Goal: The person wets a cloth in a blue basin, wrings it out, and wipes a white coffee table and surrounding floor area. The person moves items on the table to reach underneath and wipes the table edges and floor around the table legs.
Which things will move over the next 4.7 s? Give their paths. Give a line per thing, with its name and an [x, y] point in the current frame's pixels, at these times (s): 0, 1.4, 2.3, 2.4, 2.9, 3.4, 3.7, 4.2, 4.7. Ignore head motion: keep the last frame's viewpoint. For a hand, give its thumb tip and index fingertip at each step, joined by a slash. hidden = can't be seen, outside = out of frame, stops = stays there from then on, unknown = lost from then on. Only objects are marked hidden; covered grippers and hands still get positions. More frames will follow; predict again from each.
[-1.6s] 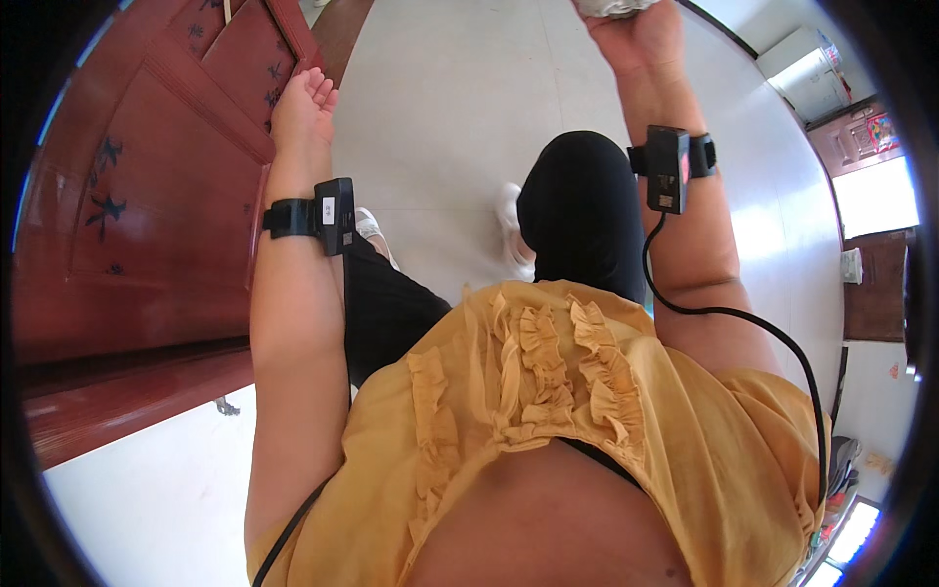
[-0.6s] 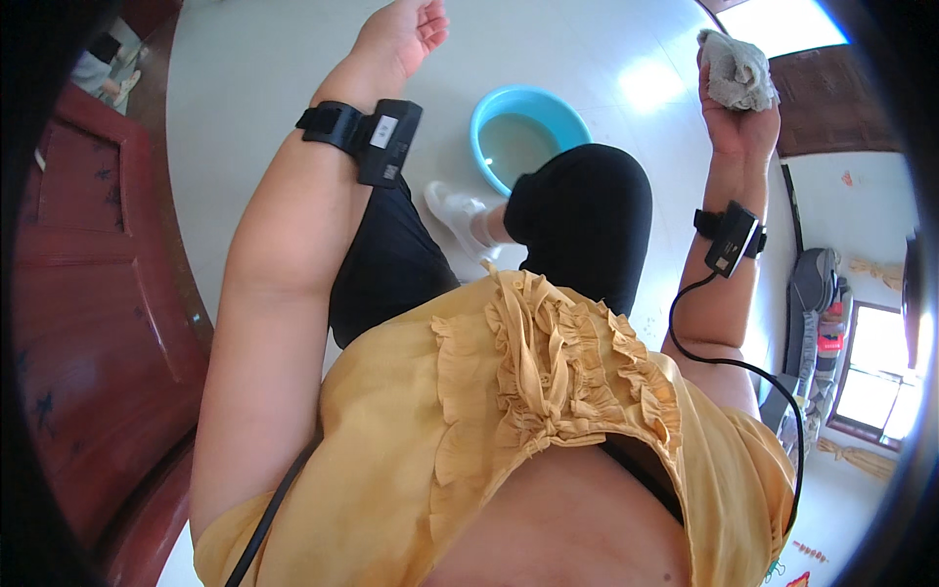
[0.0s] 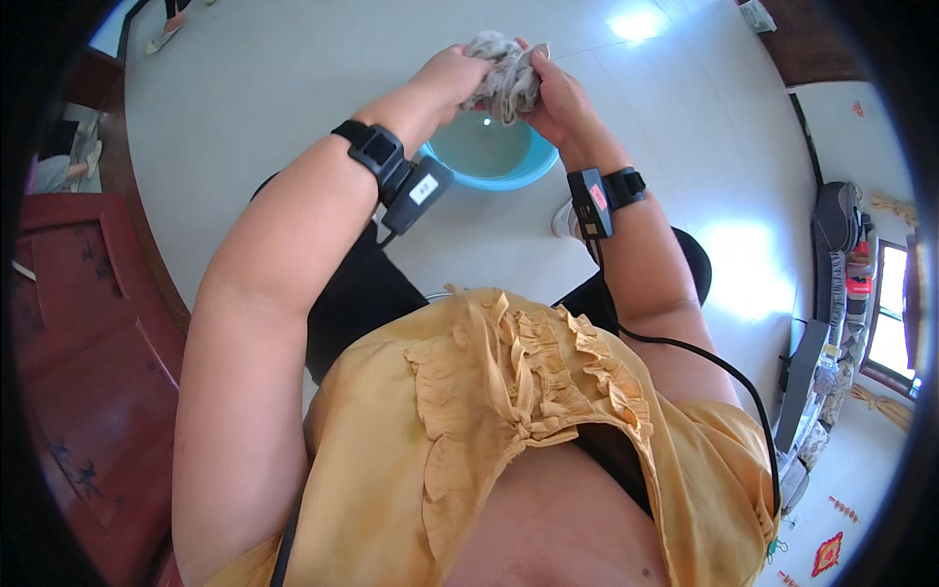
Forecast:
light gray cloth: [506, 76] [458, 171] [480, 174] [484, 158] [483, 137] [463, 186] [450, 181] [484, 166] [459, 159]
left hand: [501, 56]/[500, 56] [439, 170]/[436, 162] [449, 154]/[446, 156] [460, 147]/[457, 155] [499, 70]/[494, 67] [440, 163]/[440, 168] [450, 182]/[441, 199] [434, 145]/[458, 144] [450, 145]/[470, 160]
right hand: [534, 53]/[512, 44] [480, 170]/[484, 161] [524, 169]/[528, 164] [530, 153]/[530, 148] [491, 110]/[494, 89] [484, 209]/[480, 198] [468, 203]/[472, 198] [506, 147]/[497, 140] [441, 165]/[461, 154]

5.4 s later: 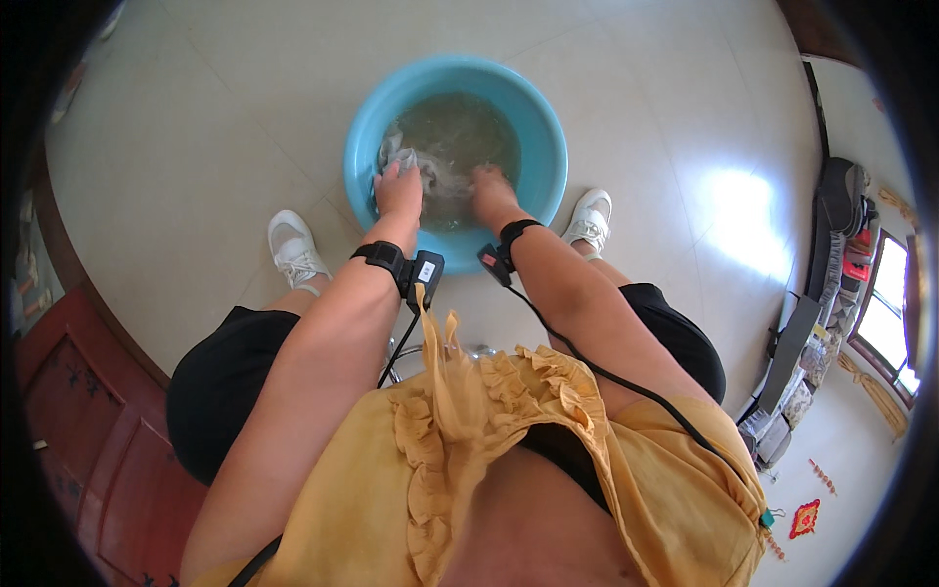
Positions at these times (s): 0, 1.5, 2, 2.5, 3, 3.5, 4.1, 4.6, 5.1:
light gray cloth: [433, 175] [448, 174] [426, 163] [436, 178] [479, 177] [468, 173] [511, 161] [517, 144] [593, 156]
left hand: [412, 165]/[393, 161] [433, 166]/[424, 160] [426, 168]/[439, 188] [429, 191]/[431, 189] [446, 178]/[462, 196] [466, 161]/[475, 165] [549, 169]/[538, 157] [522, 141]/[524, 134] [608, 172]/[602, 171]
right hand: [471, 198]/[466, 184] [478, 168]/[489, 163] [438, 187]/[448, 177] [488, 178]/[479, 192] [510, 136]/[498, 132] [501, 143]/[484, 157] [483, 106]/[480, 99] [507, 84]/[508, 74] [658, 113]/[581, 21]

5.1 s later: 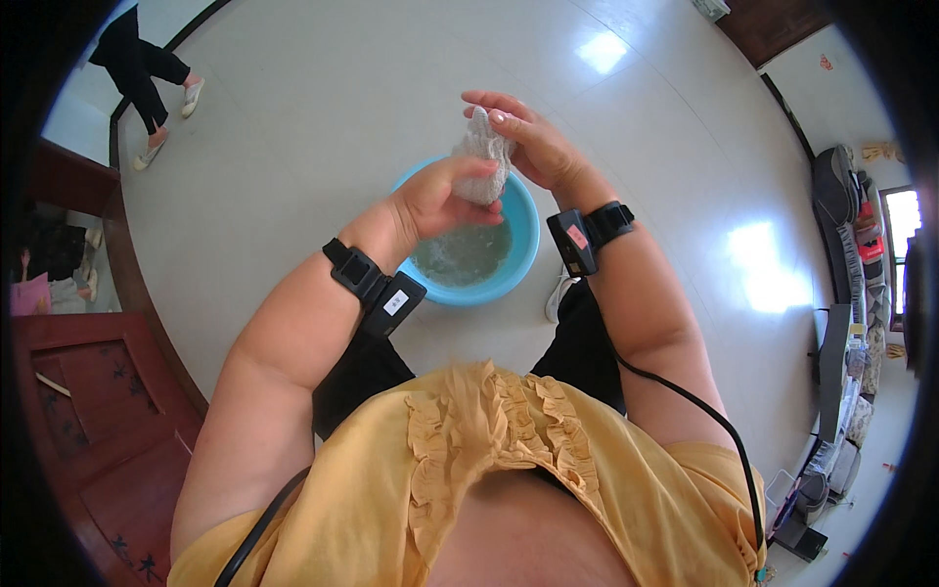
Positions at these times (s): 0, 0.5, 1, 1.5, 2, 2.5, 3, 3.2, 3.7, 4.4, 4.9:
light gray cloth: [483, 156] [484, 163] [495, 197] [487, 172] [478, 141] [506, 155] [492, 179] [452, 185] [456, 203] [452, 160] [449, 122]
left hand: [489, 159]/[500, 168] [493, 174]/[507, 175] [512, 184]/[510, 181] [481, 187]/[481, 177] [482, 160]/[490, 154] [504, 164]/[537, 170] [511, 192]/[508, 191] [490, 196]/[479, 204] [457, 195]/[454, 195] [462, 196]/[472, 183] [483, 153]/[478, 133]
right hand: [485, 111]/[463, 93] [458, 94]/[437, 125] [448, 141]/[451, 147] [450, 137]/[448, 130] [471, 146]/[484, 108] [517, 111]/[483, 86] [459, 131]/[440, 138] [428, 148]/[420, 158] [422, 147]/[413, 152] [431, 133]/[426, 139] [455, 101]/[444, 97]

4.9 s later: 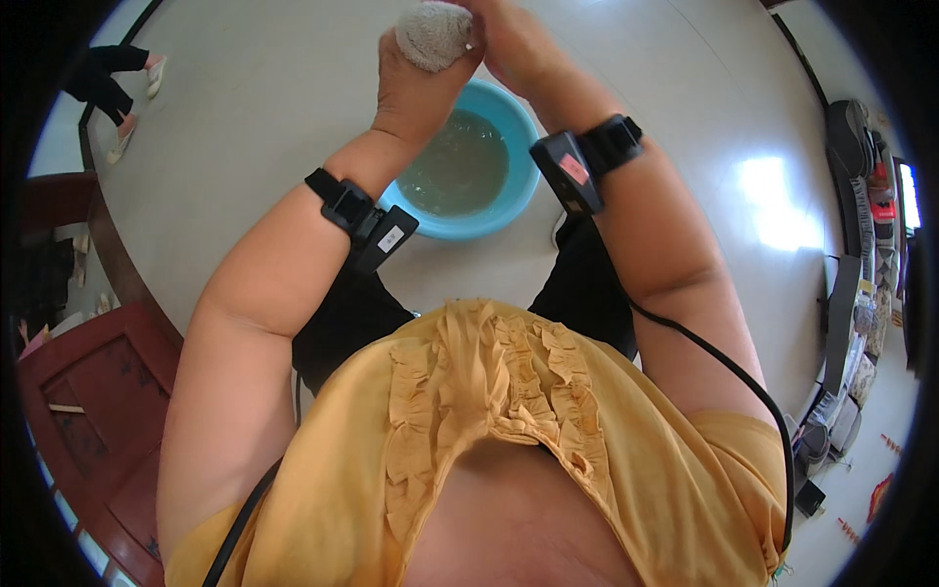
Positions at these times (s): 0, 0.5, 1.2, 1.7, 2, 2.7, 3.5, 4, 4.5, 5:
light gray cloth: [436, 35] [443, 94] [461, 52] [466, 60] [451, 50] [413, 84] [441, 77] [470, 61] [507, 72] [483, 85]
left hand: [479, 66]/[472, 46] [466, 104]/[460, 98] [443, 33]/[458, 58] [433, 36]/[451, 31] [378, 42]/[378, 41] [391, 22]/[436, 34] [409, 23]/[435, 26] [368, 18]/[388, 18] [459, 35]/[454, 22] [458, 34]/[454, 30]
right hand: [441, 11]/[429, 9] [489, 4]/[480, 13] [472, 53]/[464, 41] [474, 25]/[452, 44] [466, 52]/[466, 59] [434, 50]/[449, 65] [475, 17]/[451, 30] [546, 19]/[514, 13] [508, 31]/[484, 22] [473, 44]/[455, 33]

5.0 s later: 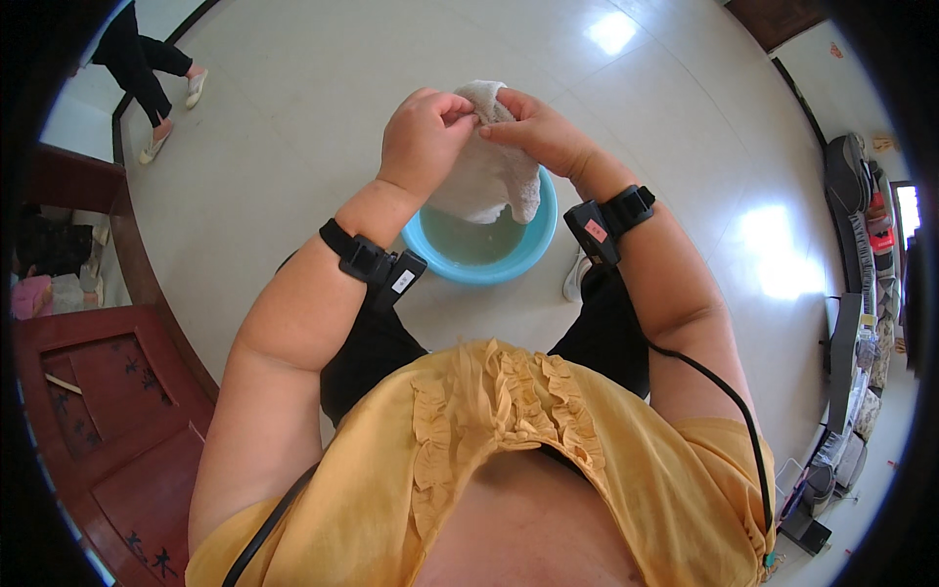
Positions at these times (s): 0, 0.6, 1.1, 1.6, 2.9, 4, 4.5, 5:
light gray cloth: [489, 161] [516, 136] [508, 159] [522, 145] [486, 186] [510, 147] [503, 177] [503, 147]
left hand: [470, 118]/[467, 113] [472, 160]/[463, 158] [451, 205]/[452, 190] [476, 139]/[483, 141] [477, 153]/[486, 160] [447, 121]/[442, 106] [434, 121]/[439, 124] [445, 118]/[457, 133]
right hand: [481, 128]/[468, 114] [521, 107]/[511, 96] [522, 109]/[511, 96] [507, 128]/[505, 112] [520, 148]/[508, 134] [561, 94]/[560, 117] [551, 105]/[569, 130] [554, 94]/[556, 114]

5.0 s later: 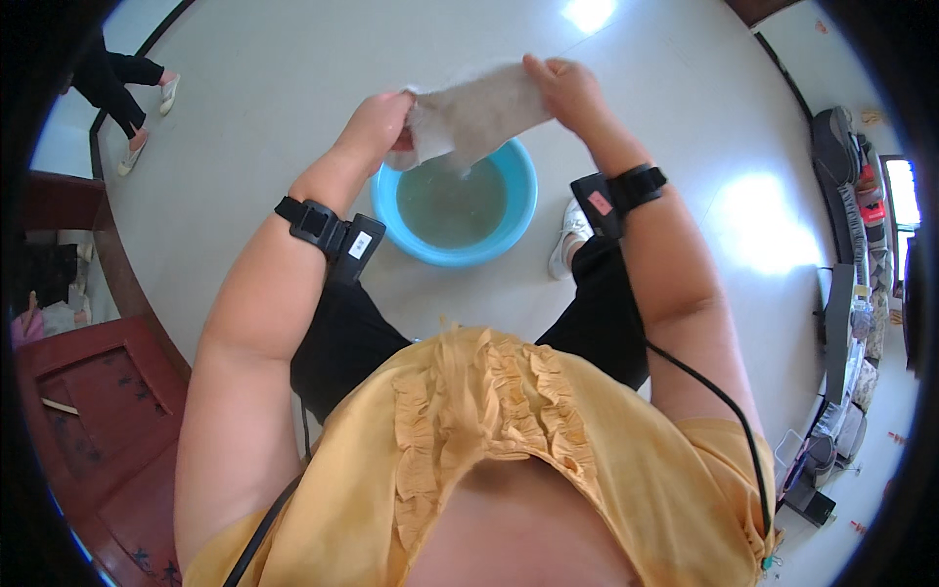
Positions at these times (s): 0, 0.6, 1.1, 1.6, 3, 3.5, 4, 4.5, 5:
light gray cloth: [472, 117] [459, 131] [453, 157] [421, 126] [514, 110] [479, 116] [478, 137] [495, 113] [476, 91]
left hand: [409, 91]/[423, 106] [379, 84]/[401, 88] [386, 92]/[404, 103] [435, 99]/[435, 107] [454, 93]/[430, 60] [435, 104]/[432, 86] [423, 68]/[429, 76] [481, 86]/[446, 41] [517, 106]/[503, 57]
right hand: [523, 59]/[528, 81] [517, 63]/[510, 86] [495, 125]/[488, 124] [444, 150]/[412, 141] [554, 56]/[513, 66] [525, 99]/[528, 80] [539, 83]/[508, 88] [542, 54]/[444, 61] [459, 73]/[454, 69]

